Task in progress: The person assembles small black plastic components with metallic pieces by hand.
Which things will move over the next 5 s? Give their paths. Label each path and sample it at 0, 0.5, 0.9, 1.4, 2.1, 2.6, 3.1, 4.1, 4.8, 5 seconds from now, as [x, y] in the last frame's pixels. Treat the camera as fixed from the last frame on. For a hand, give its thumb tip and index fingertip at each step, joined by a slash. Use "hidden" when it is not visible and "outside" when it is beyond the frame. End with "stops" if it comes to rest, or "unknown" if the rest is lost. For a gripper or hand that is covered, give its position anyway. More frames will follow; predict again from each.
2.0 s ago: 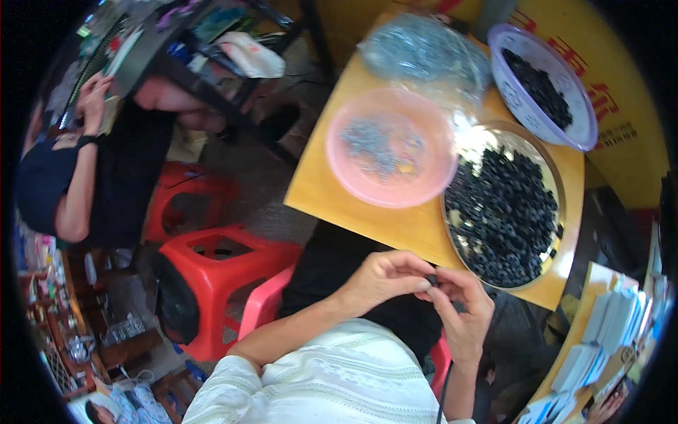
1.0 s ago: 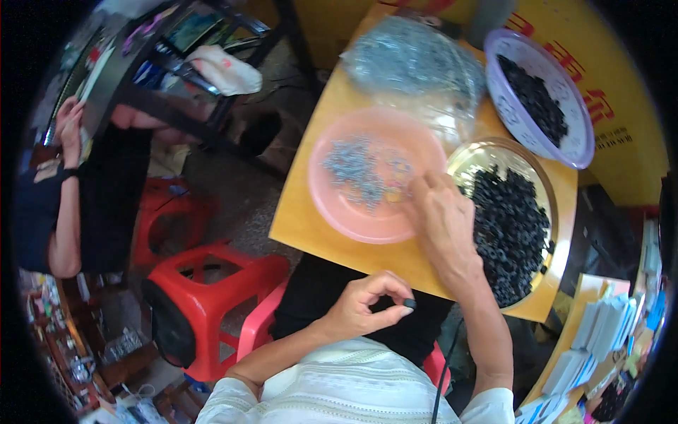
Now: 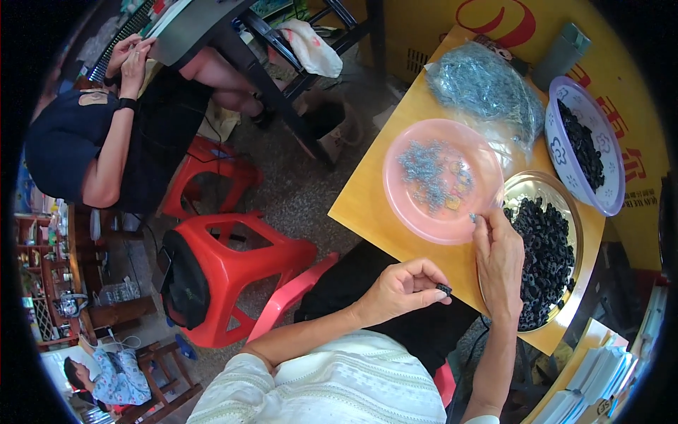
black plastic cord lock housing: [444, 288] [441, 289] [438, 290] [430, 271] [420, 250] hidden hidden [433, 235] [433, 252] [428, 256]
small metal spring: [474, 218] [469, 203] [473, 198] [465, 208] [455, 216] [461, 221] [464, 220] [455, 242] [446, 254] [440, 251]
left hand: [438, 297]/[443, 284] [435, 296]/[439, 281] [432, 297]/[439, 282] [424, 278]/[429, 263] [413, 255]/[422, 241] [445, 226]/[453, 219] [458, 225]/[456, 220] [431, 243]/[433, 188] [427, 261]/[438, 228] [425, 264]/[430, 232]
right hand: [483, 221]/[484, 220] [481, 215]/[481, 208] [478, 206]/[482, 199] [475, 214]/[469, 207] [467, 216]/[467, 212] [475, 218]/[467, 219] [474, 216]/[469, 223] [466, 251]/[467, 244] [450, 267]/[457, 251] [442, 280]/[453, 254]

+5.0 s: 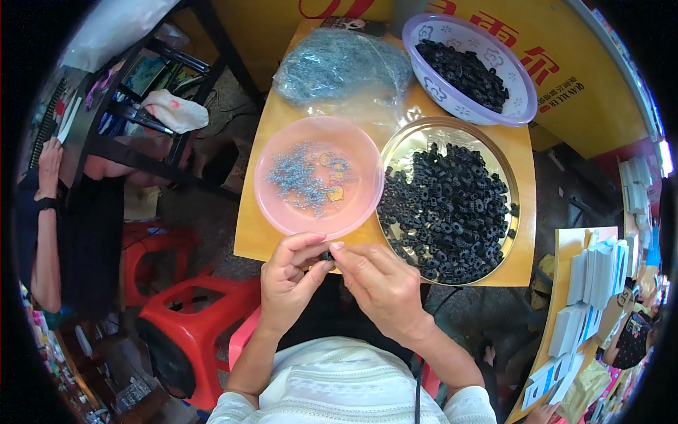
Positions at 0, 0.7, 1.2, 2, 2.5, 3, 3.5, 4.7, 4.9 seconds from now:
black plastic cord lock housing: [326, 255] [317, 248] [106, 274] [355, 266] [367, 269] [371, 274] [372, 268] [373, 260] [373, 257]
small metal spring: [329, 248] [317, 247] [333, 254] [357, 266] hidden hidden hidden hidden hidden
small black plastic plunger: hidden hidden hidden [395, 237] [383, 269] [381, 270] [377, 264] [379, 256] [378, 253]
left hand: [328, 264]/[317, 233] [316, 260]/[314, 231] [110, 280]/[96, 261] [353, 276]/[358, 249] [362, 279]/[365, 257] [366, 283]/[370, 266] [368, 274]/[372, 265] [368, 264]/[372, 256] [370, 261]/[374, 255]
right hand: [347, 272]/[340, 246] [408, 219]/[409, 206] [410, 199]/[412, 190] [403, 241]/[397, 226] [393, 272]/[386, 259] [387, 272]/[382, 262] [382, 268]/[384, 260] [386, 260]/[391, 260] [384, 257]/[391, 255]

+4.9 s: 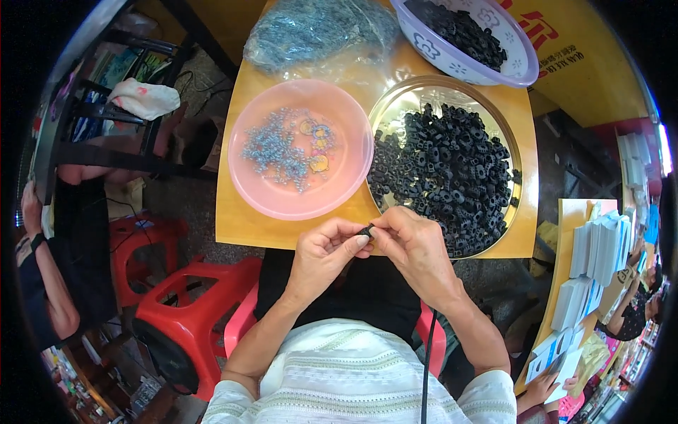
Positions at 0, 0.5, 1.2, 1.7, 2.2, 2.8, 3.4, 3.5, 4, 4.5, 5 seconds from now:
black plastic cord lock housing: hidden hidden hidden hidden hidden hidden hidden hidden [405, 202] [332, 236] [325, 245]
left hand: [361, 237]/[365, 230] [365, 237]/[368, 233] [366, 241]/[372, 240] [361, 230]/[371, 233] [362, 236]/[375, 243] [343, 237]/[362, 235] [358, 245]/[373, 242] [358, 246]/[373, 244] [358, 233]/[373, 225] [326, 244]/[329, 228] [318, 252]/[325, 239]
right hand: [376, 232]/[384, 229] [372, 249]/[376, 223] [368, 254]/[376, 233] [363, 249]/[366, 217] [364, 246]/[363, 222] [454, 69]/[469, 37] [436, 154]/[443, 142] [433, 158]/[439, 146] [411, 213]/[411, 195] [345, 235]/[339, 223] [328, 176]/[336, 167]

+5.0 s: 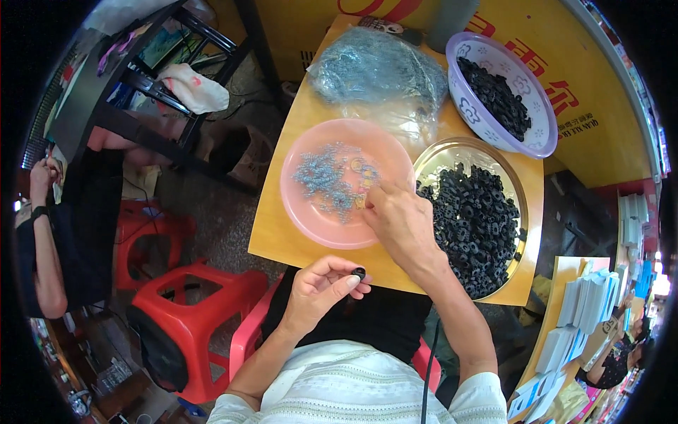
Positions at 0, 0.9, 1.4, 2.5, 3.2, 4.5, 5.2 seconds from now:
black plastic cord lock housing: [358, 273] [369, 281] [373, 275] [392, 274] [392, 269] [403, 310] [411, 313]
small black plastic plunger: hidden hidden hidden hidden [406, 271] [412, 307] [417, 311]
left hand: [351, 279]/[358, 268] [359, 284]/[369, 273] [364, 278]/[371, 269] [385, 279]/[390, 269] [388, 275]/[393, 267] [398, 316]/[403, 309] [404, 317]/[409, 311]
right hand: [367, 212]/[376, 205] [382, 278]/[373, 267] [415, 267]/[413, 260] [440, 222]/[446, 214] [406, 276]/[411, 265] [412, 311]/[409, 305] [417, 317]/[416, 309]

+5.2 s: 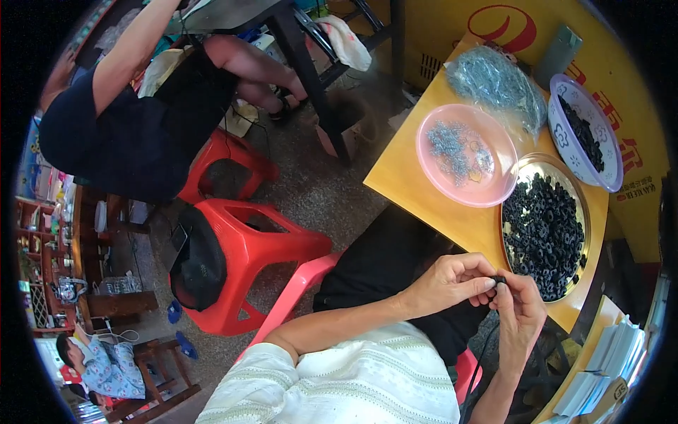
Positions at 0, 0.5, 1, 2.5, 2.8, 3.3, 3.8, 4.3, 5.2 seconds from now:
black plastic cord lock housing: [496, 281] [508, 286] [496, 280] [494, 255] [495, 259] [495, 263] [490, 271] [487, 278] [491, 270]
small black plastic plunger: [502, 280] [516, 291] [502, 282] [499, 254] [500, 256] [501, 262] [495, 269] [492, 275] [497, 268]
left hand: [490, 282]/[494, 280] [501, 290]/[508, 285] [489, 281]/[496, 276] [489, 260]/[494, 253] [490, 265]/[496, 255] [487, 268]/[495, 260] [484, 276]/[488, 270] [482, 279]/[485, 272] [488, 274]/[493, 269]
right hand: [500, 287]/[502, 278] [517, 298]/[518, 287] [505, 284]/[504, 273] [504, 259]/[505, 249] [503, 261]/[506, 247] [502, 266]/[505, 254] [499, 273]/[501, 266] [494, 277]/[494, 274] [500, 272]/[499, 268]

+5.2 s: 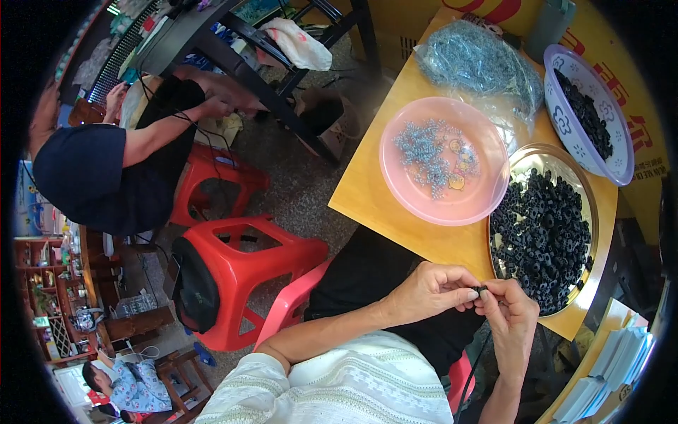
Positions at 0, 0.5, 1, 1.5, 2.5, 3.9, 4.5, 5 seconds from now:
black plastic cord lock housing: [477, 290] [485, 286] [469, 283] [475, 280] [475, 282] [440, 286] [450, 280] [447, 282]
left hand: [472, 296]/[479, 288] [478, 290]/[485, 284] [462, 287]/[471, 279] [471, 284]/[477, 278] [472, 278]/[476, 285] [268, 234]/[269, 213] [193, 256]/[189, 247] [207, 245]/[204, 236]
right hand: [485, 294]/[485, 290] [493, 285]/[492, 283] [483, 286]/[480, 282] [481, 288]/[486, 277] [464, 293]/[479, 275] [433, 289]/[439, 265] [447, 285]/[453, 261] [443, 287]/[449, 265]

